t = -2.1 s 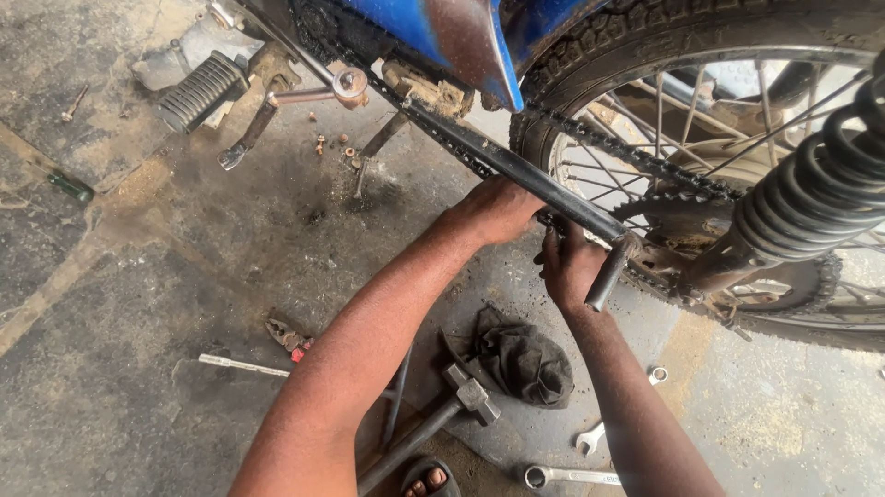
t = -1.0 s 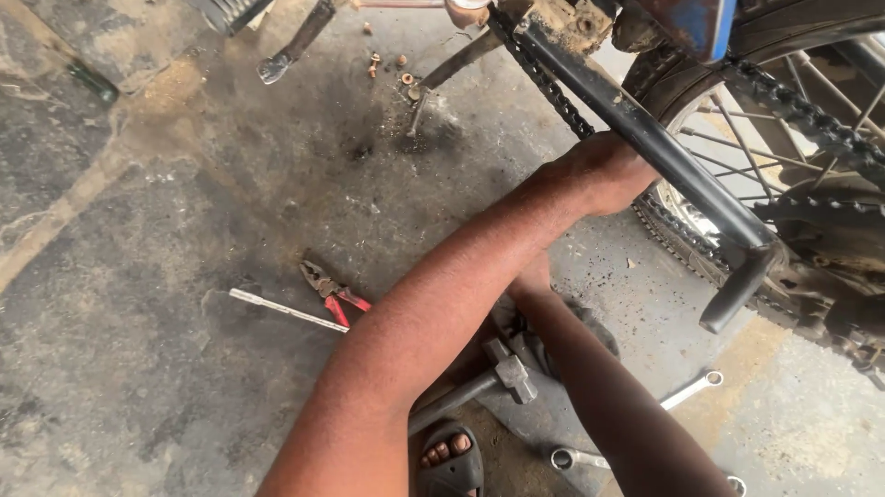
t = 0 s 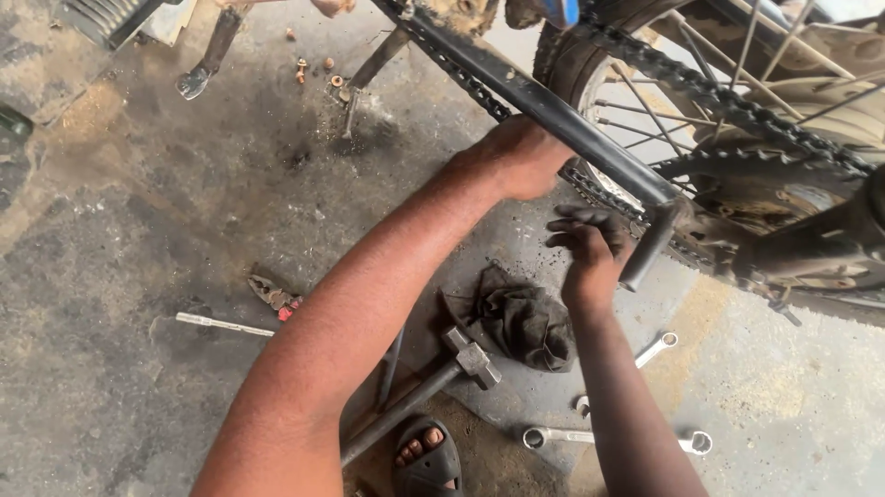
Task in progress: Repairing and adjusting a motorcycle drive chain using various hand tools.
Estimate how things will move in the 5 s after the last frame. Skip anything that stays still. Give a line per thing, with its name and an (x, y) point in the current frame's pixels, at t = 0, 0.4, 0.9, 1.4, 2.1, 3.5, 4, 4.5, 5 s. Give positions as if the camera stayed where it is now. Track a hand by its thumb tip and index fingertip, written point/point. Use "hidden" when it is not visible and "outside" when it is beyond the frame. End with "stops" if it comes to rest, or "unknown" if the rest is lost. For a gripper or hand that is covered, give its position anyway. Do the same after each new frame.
red-handled pliers: (279, 300) (279, 300) (279, 300) (279, 300) (279, 300) (279, 300) (307, 305) (417, 344) (480, 284)
motorcycle drive chain: (567, 171) (561, 177) (561, 177) (561, 174) (564, 174) hidden (554, 171) (568, 135) (556, 111)
right hand: (576, 222)/(574, 214) (568, 202)/(566, 204) (566, 189)/(578, 170) (561, 184)/(568, 168) (563, 183)/(570, 167) (359, 350)/(360, 326) (365, 345)/(369, 321) (446, 351)/(435, 339) (518, 325)/(490, 292)

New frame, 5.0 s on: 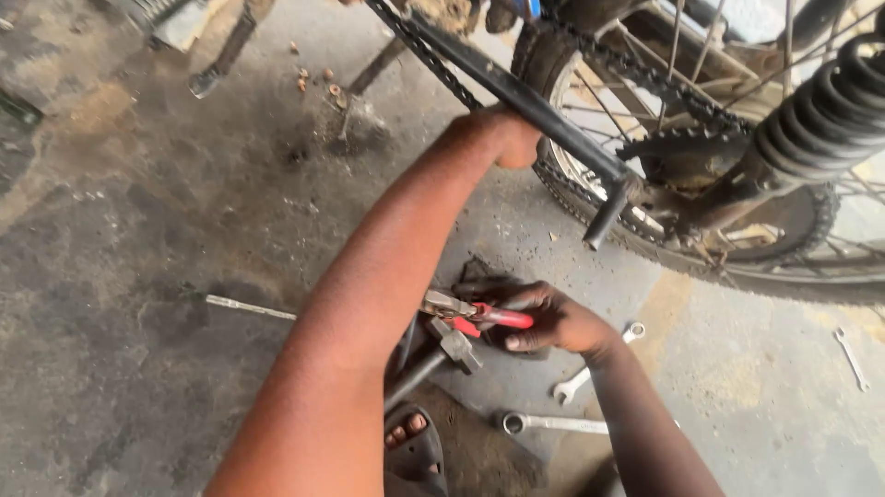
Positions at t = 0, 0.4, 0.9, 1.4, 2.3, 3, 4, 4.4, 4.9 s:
red-handled pliers: (470, 313) (460, 341) (511, 268) (518, 251) (550, 198) (548, 199) (548, 196) (550, 199) (544, 205)
motorcycle drive chain: (539, 155) (547, 150) (560, 158) (559, 167) (548, 166) (549, 162) (555, 163) (550, 164) (543, 159)
left hand: (528, 155)/(550, 132) (531, 152)/(551, 132) (531, 154)/(551, 132) (538, 157)/(558, 141) (525, 146)/(548, 131) (527, 147)/(545, 136) (537, 139)/(549, 135) stops
right hand: (508, 354)/(480, 321) (504, 404)/(448, 371) (519, 293)/(506, 247) (510, 267)/(517, 253) (557, 228)/(568, 189) (556, 230)/(563, 197) (548, 230)/(561, 207) (552, 228)/(562, 207) (544, 234)/(562, 215)

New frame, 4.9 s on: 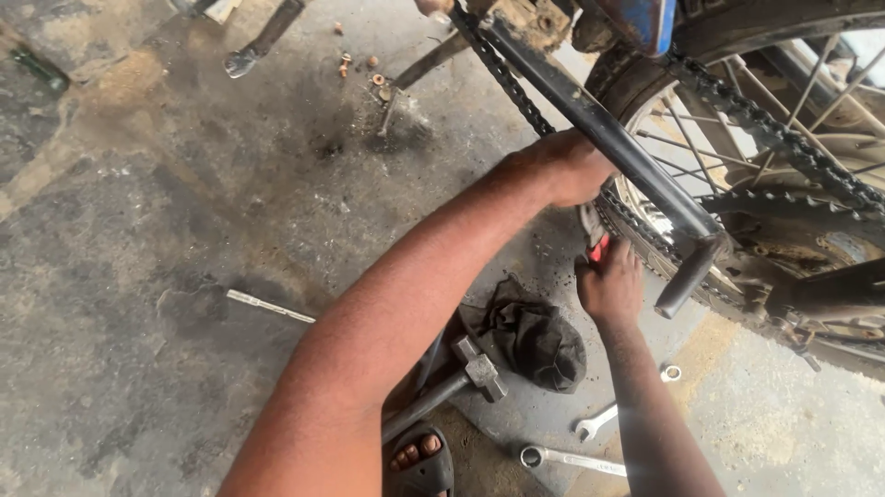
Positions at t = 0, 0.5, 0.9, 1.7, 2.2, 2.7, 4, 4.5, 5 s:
red-handled pliers: (596, 242) (563, 292) stops
left hand: (606, 165)/(609, 168) (591, 167)/(602, 161) (589, 171)/(604, 158) (597, 200)/(615, 168) (587, 205)/(613, 169) (592, 205)/(609, 170) (585, 197)/(607, 176) stops
right hand: (585, 265)/(608, 248) (482, 293)/(489, 283) (460, 301)/(467, 285) (608, 226)/(614, 220) (609, 217)/(614, 217) (607, 213)/(624, 202) (605, 215)/(615, 206) stops

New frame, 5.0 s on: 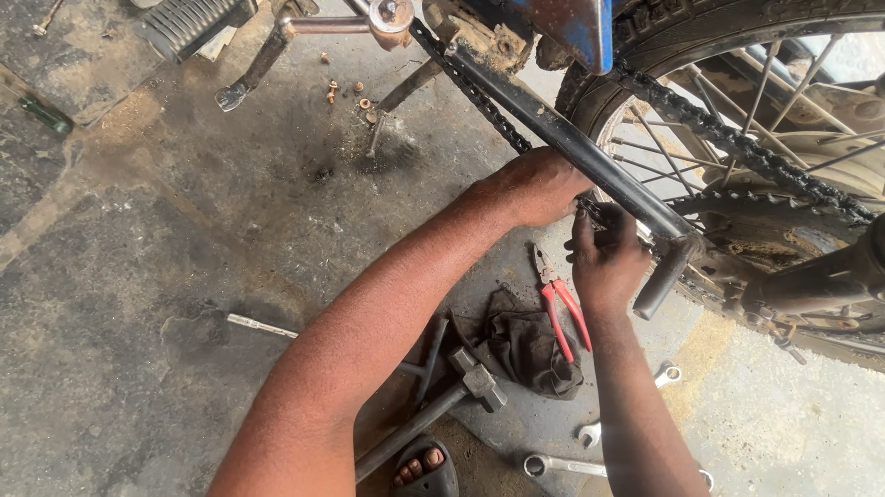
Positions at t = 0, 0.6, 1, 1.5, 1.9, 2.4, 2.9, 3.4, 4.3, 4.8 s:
red-handled pliers: (555, 295) (555, 295) (555, 295) (555, 295) (555, 295) (548, 294) (561, 340) (538, 334) (542, 318) (558, 306)
motorcycle drive chain: (585, 202) (585, 202) (584, 203) (587, 207) (587, 211) (583, 205) (572, 185) (572, 204) (587, 209) (589, 219)
left hand: (570, 204)/(589, 181) (570, 204)/(593, 176) (570, 190)/(587, 176) (594, 206)/(595, 181) (592, 207)/(584, 190) (589, 202)/(584, 186) (591, 220)/(589, 181) (576, 225)/(573, 211) (590, 212)/(579, 209) (585, 208)/(579, 206)
right hand: (582, 214)/(595, 210) (581, 210)/(595, 207) (578, 211)/(593, 210) (576, 212)/(595, 214) (576, 213)/(605, 209) (539, 326)/(577, 303) (557, 340)/(547, 341) (543, 357)/(514, 330) (537, 387)/(503, 329) (556, 375)/(509, 301)

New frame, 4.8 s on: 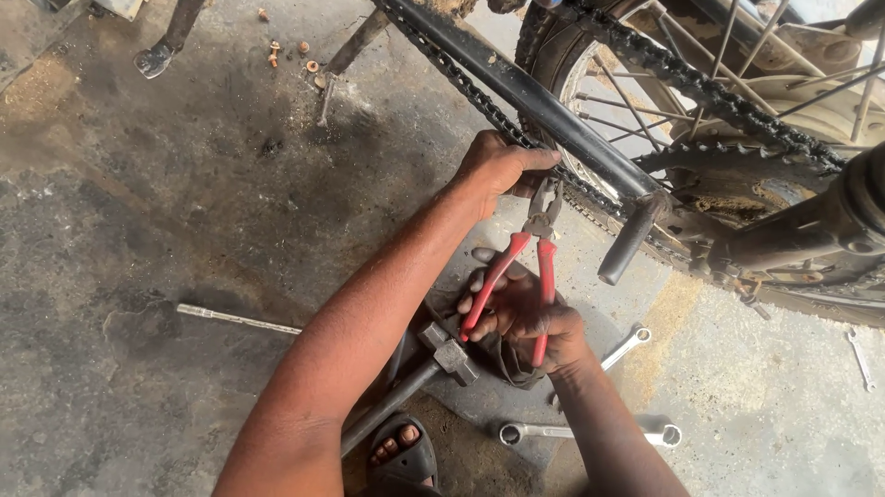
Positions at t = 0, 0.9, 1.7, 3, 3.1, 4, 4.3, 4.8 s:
red-handled pliers: (527, 262) (528, 251) (491, 282) (532, 250) (533, 250) (515, 239) (511, 243) (509, 289)
left hand: (554, 159)/(548, 157) (552, 161)/(547, 164) (542, 142)/(543, 163) (556, 155)/(556, 164) (556, 156)/(556, 163) stops
right hand: (527, 331)/(478, 260) (527, 312)/(494, 265) (483, 342)/(463, 285) (505, 312)/(509, 251) (504, 313)/(512, 251) (497, 306)/(487, 244) (482, 300)/(483, 251) (484, 319)/(494, 282)

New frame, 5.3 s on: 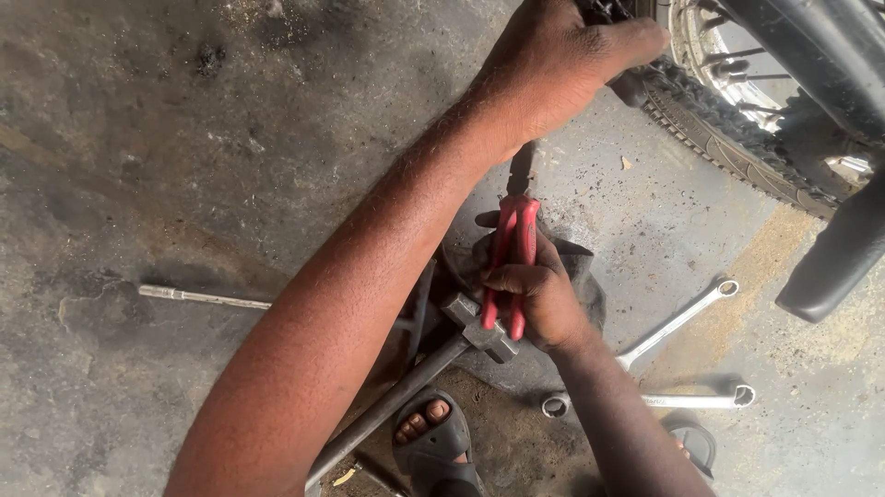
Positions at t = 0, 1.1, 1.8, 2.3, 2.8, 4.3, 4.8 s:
red-handled pliers: (516, 232) (611, 142) (609, 146) (604, 160) (616, 149) (496, 254) (496, 254)
motorcycle drive chain: (655, 72) (659, 38) (646, 25) (643, 28) (646, 28) (694, 49) (694, 49)
spoked motorcycle rear wheel: (802, 90) (802, 90) (802, 90) (802, 90) (802, 90) outside outside
left hand: (654, 51)/(630, 42) (647, 41)/(649, 54) (671, 42)/(661, 55) (672, 53)/(652, 57) (676, 54)/(656, 62) (623, 234)/(611, 225) (688, 20)/outside
right hand: (490, 281)/(485, 224) (565, 162)/(596, 106) (541, 186)/(566, 136) (547, 198)/(554, 155) (572, 171)/(580, 148) (815, 187)/(823, 182) outside

